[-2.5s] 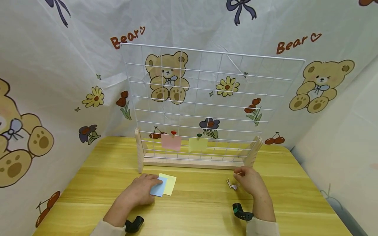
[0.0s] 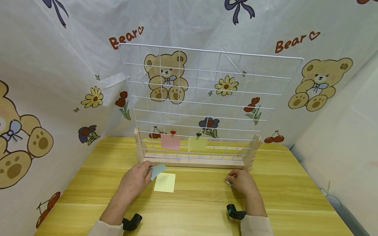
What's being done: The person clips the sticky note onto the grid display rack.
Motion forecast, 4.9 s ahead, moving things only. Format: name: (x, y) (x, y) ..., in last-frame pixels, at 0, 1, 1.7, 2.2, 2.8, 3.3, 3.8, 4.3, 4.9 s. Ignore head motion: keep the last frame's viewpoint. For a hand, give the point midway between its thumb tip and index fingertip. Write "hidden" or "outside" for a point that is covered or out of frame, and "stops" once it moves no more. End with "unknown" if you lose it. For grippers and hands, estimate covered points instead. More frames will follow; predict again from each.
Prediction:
blue sticky note: (157, 171) (161, 171) (164, 172) (166, 171) (169, 168) (171, 161) (177, 141) (180, 129) (184, 125)
left hand: (155, 169) (158, 171) (159, 172) (160, 172) (161, 169) (164, 162) (169, 142) (173, 129) (177, 126)

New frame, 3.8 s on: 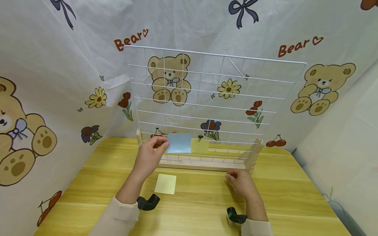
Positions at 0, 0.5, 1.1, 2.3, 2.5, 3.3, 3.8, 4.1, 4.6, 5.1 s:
blue sticky note: (179, 143) (183, 131) (186, 127) stops
small wooden clip with yellow decoration: hidden hidden hidden (210, 172) (209, 169) (201, 141) (198, 128) (194, 119) (191, 116) (189, 117)
left hand: (171, 144) (175, 131) (179, 127) stops
right hand: (230, 177) (229, 176) (228, 177) (213, 170) (211, 167) (204, 141) (202, 127) (198, 118) (193, 114) (191, 114)

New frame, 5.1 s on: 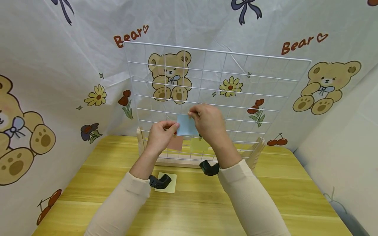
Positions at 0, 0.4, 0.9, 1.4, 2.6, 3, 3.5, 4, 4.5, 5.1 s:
left hand: (181, 125) (180, 125) (179, 126) (178, 129) (170, 155) (170, 168) (168, 176) (166, 180) stops
right hand: (192, 113) (192, 113) (191, 112) (195, 111) (199, 156) (209, 167) (233, 173) (246, 192) (242, 190) (241, 191)

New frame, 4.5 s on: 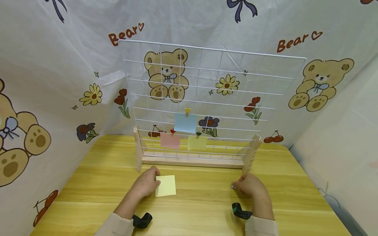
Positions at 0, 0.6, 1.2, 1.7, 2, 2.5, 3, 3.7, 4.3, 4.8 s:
yellow sticky note: (165, 186) (167, 187) (169, 187) (172, 186) (174, 185) (176, 180) (179, 175) (188, 169) (207, 162) (215, 157)
left hand: (161, 179) (161, 180) (162, 181) (163, 181) (166, 181) (168, 177) (169, 177) (179, 175) (198, 168) (205, 160)
right hand: (239, 187) (238, 188) (239, 189) (238, 185) (238, 183) (238, 180) stops

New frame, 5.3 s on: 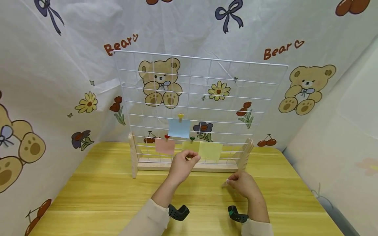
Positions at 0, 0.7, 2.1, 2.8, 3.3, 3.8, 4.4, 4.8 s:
yellow sticky note: (210, 151) (216, 144) (217, 141) stops
small wooden clip with pale pink decoration: (225, 184) (226, 183) (220, 180) (219, 167) (223, 149) (224, 132) stops
left hand: (202, 157) (210, 151) (211, 147) stops
right hand: (231, 183) (231, 182) (225, 179) (226, 167) (230, 150) (230, 131) (225, 130) (225, 132)

